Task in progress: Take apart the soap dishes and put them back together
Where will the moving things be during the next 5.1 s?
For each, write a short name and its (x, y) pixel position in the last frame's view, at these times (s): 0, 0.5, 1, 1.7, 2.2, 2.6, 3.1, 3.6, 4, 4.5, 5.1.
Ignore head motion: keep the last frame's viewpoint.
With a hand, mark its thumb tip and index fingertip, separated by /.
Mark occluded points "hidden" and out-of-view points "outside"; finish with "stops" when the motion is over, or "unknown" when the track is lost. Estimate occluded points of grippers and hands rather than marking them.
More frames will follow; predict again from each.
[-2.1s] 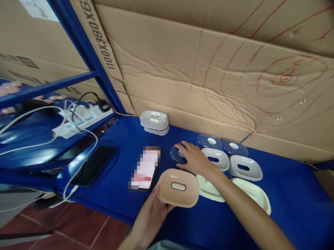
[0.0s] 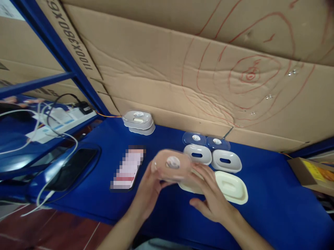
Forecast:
peach slotted soap dish tray: (172, 167) (168, 136) stops
clear soap dish lid with sticker: (172, 164) (168, 133) stops
clear soap dish lid with sticker: (195, 139) (195, 139) (195, 139) (195, 139) (195, 139) (195, 147) (195, 157) (190, 175) (187, 173) (190, 163) (192, 142)
gray slotted soap dish tray: (198, 155) (198, 155) (198, 155) (186, 171) (187, 166) (189, 174) (193, 187) (187, 177) (186, 174) (190, 165) (191, 144)
cream soap dish base: (192, 183) (199, 179) (193, 175) (180, 183) (186, 164) (187, 172) (191, 184) (186, 175) (185, 172) (191, 165) (191, 144)
cream soap dish base: (231, 187) (231, 187) (231, 187) (231, 187) (231, 187) (231, 187) (231, 187) (231, 187) (231, 187) (231, 187) (217, 182)
left hand: (167, 171)/(168, 160) (164, 132)/(152, 126) (178, 166)/(182, 163) (176, 157)/(189, 163) (184, 155)/(188, 158) (184, 159)/(189, 161) (188, 165)/(196, 175) (180, 157)/(188, 165) (178, 154)/(184, 162) (176, 155)/(185, 156) (183, 167)/(189, 170)
right hand: (186, 203)/(183, 177) (195, 191)/(193, 190) (193, 192)/(188, 186) (197, 185)/(191, 179) (198, 177)/(190, 169) (196, 154)/(195, 144) (195, 169)/(191, 149) (195, 191)/(187, 167) (185, 189)/(183, 164) (191, 176)/(188, 154) (202, 172)/(200, 157)

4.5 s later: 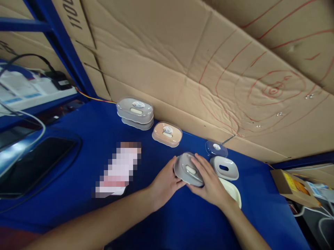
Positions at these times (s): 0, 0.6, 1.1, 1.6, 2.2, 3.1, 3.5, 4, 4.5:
clear soap dish lid with sticker: (189, 168) (192, 145) stops
clear soap dish lid with sticker: (217, 149) (217, 149) (217, 149) (217, 149) (217, 149) (215, 162) (198, 176) stops
gray slotted soap dish tray: (189, 171) (191, 147) stops
gray slotted soap dish tray: (224, 168) (224, 168) (224, 168) (218, 168) (197, 182) (196, 183) (196, 177) (195, 176) (194, 175)
cream soap dish base: (190, 170) (190, 147) stops
cream soap dish base: (231, 193) (216, 190) (196, 190) (193, 185) (195, 184) (196, 181) (197, 176) (196, 174) (195, 173)
left hand: (177, 158)/(184, 159) (183, 173)/(189, 176) (188, 172)/(195, 179) (184, 175)/(185, 168) (190, 173)/(197, 173) (186, 169)/(190, 168) (186, 164)/(195, 165) (185, 162)/(193, 163) (192, 168)/(193, 163)
right hand: (189, 182)/(191, 159) (203, 179)/(202, 164) (193, 209)/(189, 199) (212, 175)/(214, 164) (190, 200)/(190, 178) (214, 169)/(218, 157) (198, 191)/(203, 169) (199, 192)/(203, 169) (196, 192)/(203, 172)

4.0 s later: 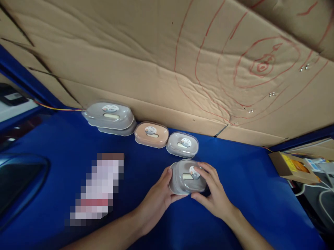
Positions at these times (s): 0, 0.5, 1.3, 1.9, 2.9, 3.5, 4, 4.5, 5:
peach slotted soap dish tray: (151, 135) (151, 135) (151, 135) (155, 141) (175, 188) (179, 190) (177, 209) (184, 200) (178, 173)
clear soap dish lid with sticker: (151, 132) (151, 132) (151, 132) (155, 138) (165, 156) (171, 157) stops
clear soap dish lid with sticker: (190, 176) (190, 177) (202, 165) (220, 149) stops
gray slotted soap dish tray: (187, 178) (186, 178) (201, 168) (219, 152) stops
cream soap dish base: (187, 176) (186, 176) (201, 167) (218, 151) stops
cream soap dish base: (152, 135) (152, 135) (152, 135) hidden (172, 184) (176, 199) (181, 214) (178, 212) (178, 217)
left hand: (172, 167)/(184, 164) (180, 173)/(183, 165) (183, 174)/(184, 167) (150, 151)/(157, 138) (162, 164)/(160, 146) (183, 193)/(182, 175) (185, 188)/(179, 196) (191, 193)/(188, 204) (173, 177)/(174, 179)
right hand: (194, 195)/(195, 169) (190, 195)/(195, 173) (207, 183)/(207, 161) (206, 171)/(203, 157) (184, 209)/(177, 194) (192, 205)/(189, 189) (191, 205)/(189, 187) (194, 200)/(192, 198) (193, 212)/(194, 218)

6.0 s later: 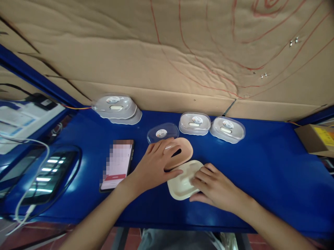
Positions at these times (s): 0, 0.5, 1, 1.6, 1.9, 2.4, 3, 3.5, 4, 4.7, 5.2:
peach slotted soap dish tray: (177, 153) (179, 157) (182, 163) (180, 164) (179, 164) (182, 161) (184, 159) (185, 159) (167, 130) (163, 123) (163, 123)
clear soap dish lid with sticker: (163, 134) (163, 134) (163, 134) (162, 134) (163, 137) (181, 157) (184, 156) (184, 156) (166, 127) (163, 120) (163, 120)
clear soap dish lid with sticker: (195, 122) (195, 122) (195, 122) (195, 122) (195, 122) (195, 122) (195, 122) (195, 122) (195, 122) (198, 149) (199, 130)
gray slotted soap dish tray: (195, 125) (195, 125) (195, 125) (195, 125) (195, 125) (195, 125) (195, 125) (195, 125) (195, 125) (196, 164) (194, 164)
cream soap dish base: (194, 124) (194, 124) (194, 124) (194, 124) (194, 124) (194, 124) (194, 124) (194, 124) (194, 124) (195, 162) (193, 163)
cream soap dish base: (185, 180) (187, 172) (182, 163) (180, 164) (179, 162) hidden hidden hidden (166, 130) (164, 123) (164, 123)
left hand: (179, 167)/(180, 147) (178, 167)/(179, 148) (180, 182)/(187, 158) (164, 147)/(161, 134) (164, 145)/(156, 134) (182, 172)/(180, 153) (185, 179)/(186, 150) (184, 171)/(185, 149) (163, 139)/(165, 124) (200, 162)/(196, 143) (195, 140)/(198, 128)
right hand: (190, 199)/(194, 186) (205, 174)/(195, 170) (191, 178)/(187, 160) (193, 175)/(188, 161) (192, 174)/(187, 158) (195, 169)/(195, 148) (197, 167)/(196, 147) (194, 169)/(196, 146) (195, 168)/(193, 147) (211, 160)/(211, 144) (196, 176)/(198, 173)

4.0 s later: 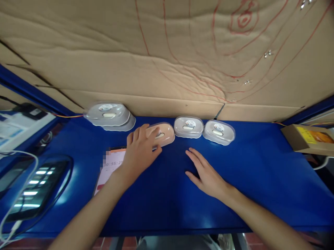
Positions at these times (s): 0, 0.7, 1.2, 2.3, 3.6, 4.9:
peach slotted soap dish tray: (161, 135) (157, 129) stops
clear soap dish lid with sticker: (160, 133) (156, 126) stops
clear soap dish lid with sticker: (189, 125) (191, 153) (192, 134) (188, 134) (188, 134) (185, 133)
gray slotted soap dish tray: (188, 128) (189, 168) (187, 168) (186, 163) (186, 158) (182, 166)
cream soap dish base: (188, 128) (189, 166) (187, 167) (185, 170) (176, 193) (182, 166)
cream soap dish base: (160, 135) (158, 129) stops
left hand: (157, 144)/(159, 130) (192, 166)/(189, 147) (188, 144)/(190, 132) (184, 161)/(187, 168) (168, 213)/(167, 178) (170, 159)/(176, 156)
right hand: (188, 172)/(186, 151) (202, 163)/(202, 148) (189, 180)/(191, 177) (202, 168)/(193, 163) (193, 171)/(186, 161) (196, 150)/(191, 136)

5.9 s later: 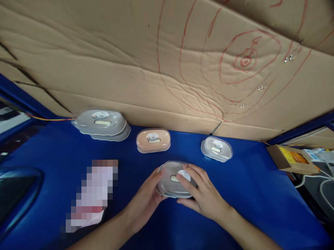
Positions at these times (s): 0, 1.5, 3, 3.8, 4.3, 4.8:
clear soap dish lid with sticker: (178, 178) (186, 149) (187, 139) stops
clear soap dish lid with sticker: (217, 147) (217, 147) (211, 158) stops
gray slotted soap dish tray: (176, 181) (185, 153) (186, 142) stops
gray slotted soap dish tray: (217, 150) (217, 150) (181, 201) (180, 194) (185, 187) (183, 192)
cream soap dish base: (175, 179) (186, 153) (185, 142) stops
cream soap dish base: (216, 149) hidden (182, 199) (182, 194) (187, 187) (183, 202)
left hand: (165, 169)/(173, 168) (162, 166)/(172, 170) (170, 175)/(180, 193) (166, 173)/(187, 178) (172, 179)/(183, 171) (172, 184)/(176, 168)
right hand: (179, 201)/(176, 176) (198, 161)/(189, 150) (209, 167)/(210, 153) (181, 220)/(177, 188) (186, 208)/(183, 179) (190, 202)/(180, 183)

